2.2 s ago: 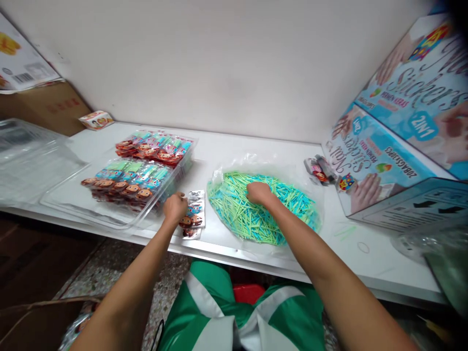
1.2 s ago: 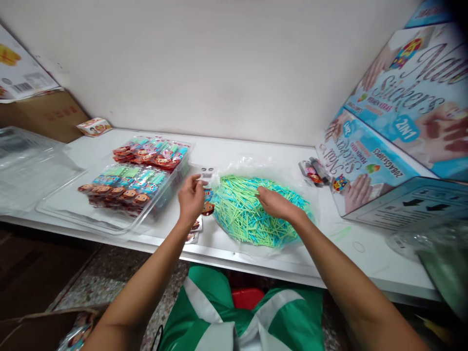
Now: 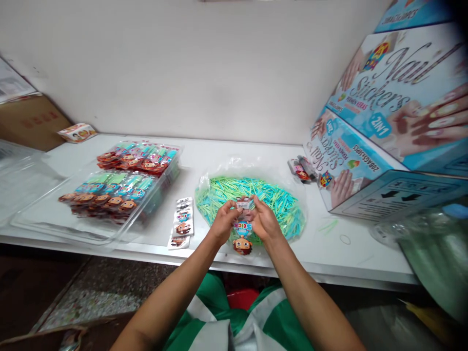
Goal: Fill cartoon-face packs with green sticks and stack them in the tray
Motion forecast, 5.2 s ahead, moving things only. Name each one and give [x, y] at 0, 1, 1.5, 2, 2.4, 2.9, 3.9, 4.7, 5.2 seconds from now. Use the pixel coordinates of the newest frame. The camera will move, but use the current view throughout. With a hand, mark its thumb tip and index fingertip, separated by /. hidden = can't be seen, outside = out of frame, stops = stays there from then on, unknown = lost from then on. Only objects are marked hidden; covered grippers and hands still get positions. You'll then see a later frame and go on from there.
cartoon-face pack: [244, 230] [241, 251] [241, 239] [248, 243] [235, 281] [232, 278] [226, 255] [233, 255] [233, 256]
bunch of green and blue sticks: hidden [263, 227] [260, 234] [253, 236] [248, 245] [241, 242] [235, 228] [241, 223] [241, 227]
left hand: [243, 209]/[240, 208] [254, 230]/[253, 230] [252, 236]/[252, 235] [252, 245]/[254, 243] [260, 258]/[259, 252] [250, 245]/[249, 249] [238, 226]/[239, 232] [244, 227]/[245, 232] [244, 229]/[247, 232]
right hand: [255, 195]/[252, 197] [262, 228]/[262, 232] [263, 239]/[267, 241] [262, 246]/[253, 235] [248, 237]/[249, 237] [243, 216]/[238, 217] [241, 216]/[239, 219] [246, 216]/[241, 212] [247, 219]/[245, 217]

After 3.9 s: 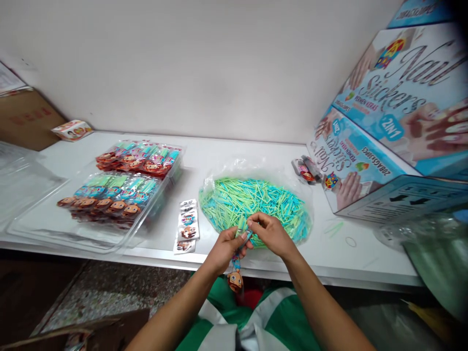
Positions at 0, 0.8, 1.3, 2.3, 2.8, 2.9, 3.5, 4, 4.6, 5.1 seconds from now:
cartoon-face pack: [237, 263] [245, 265] [245, 266] [241, 263] [234, 237] [232, 235] [198, 235] [69, 187] [80, 199] hidden
bunch of green and blue sticks: [244, 235] [250, 230] [251, 234] [251, 237] [236, 222] [233, 222] [202, 215] [77, 172] hidden hidden
left hand: [248, 234]/[249, 239] [254, 234]/[255, 239] [255, 237]/[257, 239] [254, 235]/[255, 247] [240, 225]/[240, 226] [239, 230]/[237, 217] [200, 223]/[198, 216] [78, 171]/[54, 162] [96, 176]/[93, 171] [190, 216]/[179, 216]
right hand: [251, 223]/[248, 226] [255, 222]/[251, 219] [257, 225]/[254, 224] [256, 216]/[252, 219] [248, 222]/[245, 225] [246, 222]/[242, 227] [248, 214]/[245, 211] [256, 216]/[253, 213] [256, 211]/[251, 208] [265, 225]/[259, 224]

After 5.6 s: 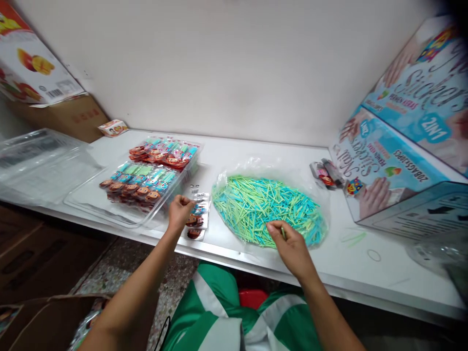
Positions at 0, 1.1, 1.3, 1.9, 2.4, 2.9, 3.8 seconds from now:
cartoon-face pack: [193, 207] hidden hidden [252, 259] stops
left hand: [196, 202]/[190, 204] [253, 261]/[260, 265] [252, 263]/[262, 264] [250, 261]/[260, 256] stops
right hand: [269, 227]/[265, 226] [281, 259]/[271, 242] [287, 256]/[284, 257] [268, 222]/[279, 216] [285, 195]/[290, 200] [289, 192]/[289, 194] [278, 196]/[281, 191]

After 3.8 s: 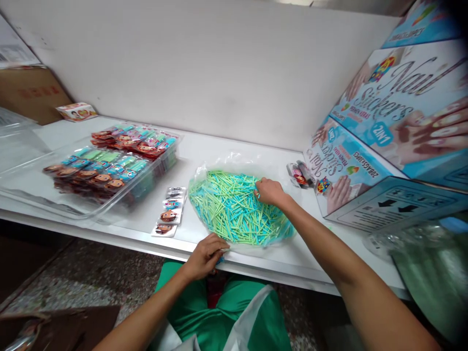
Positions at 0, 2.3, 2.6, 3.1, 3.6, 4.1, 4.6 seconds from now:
cartoon-face pack: [221, 256] [227, 197] [218, 218] [215, 222] [222, 217] [224, 215] [225, 238]
bunch of green and blue sticks: hidden hidden hidden [260, 201] [257, 210] [244, 219] [247, 218]
left hand: [224, 253]/[232, 249] [230, 189]/[232, 188] [220, 207]/[223, 207] [218, 211]/[221, 211] [230, 207]/[231, 209] [232, 207]/[233, 210] [234, 221]/[235, 224]
right hand: [255, 191]/[258, 187] [265, 198]/[262, 207] [255, 203]/[261, 211] [257, 200]/[261, 204] [251, 216]/[253, 221] [239, 224]/[247, 224] [246, 221]/[252, 229]

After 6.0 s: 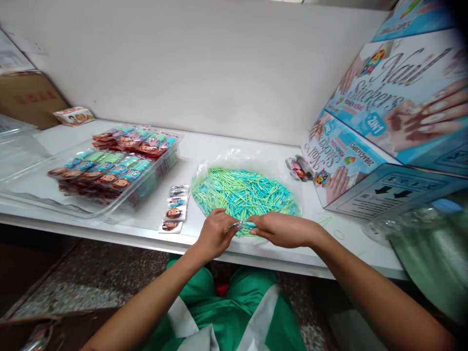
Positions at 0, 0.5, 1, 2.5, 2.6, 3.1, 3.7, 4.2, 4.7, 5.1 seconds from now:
cartoon-face pack: [235, 227] [233, 227] [239, 230] [232, 252] [233, 253] [232, 255] [235, 255] stops
left hand: [242, 229]/[244, 228] [240, 229]/[243, 230] [243, 232]/[242, 231] [241, 226]/[241, 233] [242, 227]/[242, 234] [243, 228]/[243, 234] [245, 228]/[245, 235] [247, 229]/[246, 235] stops
right hand: [252, 234]/[255, 235] [251, 231]/[262, 239] [251, 240]/[246, 228] [247, 222]/[247, 228] [248, 221]/[248, 226] [252, 222]/[251, 228] [252, 223]/[250, 225] [249, 222]/[247, 222] [248, 221]/[247, 221] [254, 226]/[249, 216]

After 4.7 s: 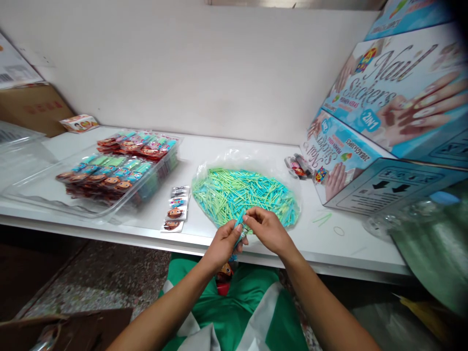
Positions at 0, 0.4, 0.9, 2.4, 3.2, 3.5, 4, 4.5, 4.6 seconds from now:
cartoon-face pack: [233, 253] [234, 253] [232, 242] [95, 152] hidden hidden hidden hidden hidden
cartoon-face pack: [178, 204] [178, 204] [178, 204] [178, 204] [178, 204] [178, 204] [174, 204] [225, 234] [226, 237]
bunch of green and blue sticks: [241, 220] [243, 222] [238, 215] [99, 141] hidden hidden hidden hidden hidden
left hand: [244, 225]/[245, 232] [243, 226]/[245, 234] [238, 219]/[238, 227] [94, 142]/[81, 134] [139, 175]/[138, 173] [178, 201]/[168, 201] [168, 199]/[166, 199] [224, 221]/[224, 218] [228, 220]/[231, 220]
right hand: [245, 217]/[244, 218] [251, 222]/[247, 213] [243, 223]/[245, 208] [260, 215]/[257, 205] [251, 218]/[247, 211] [252, 222]/[247, 215] [255, 224]/[248, 216] [229, 229]/[229, 234] [231, 233]/[233, 239]

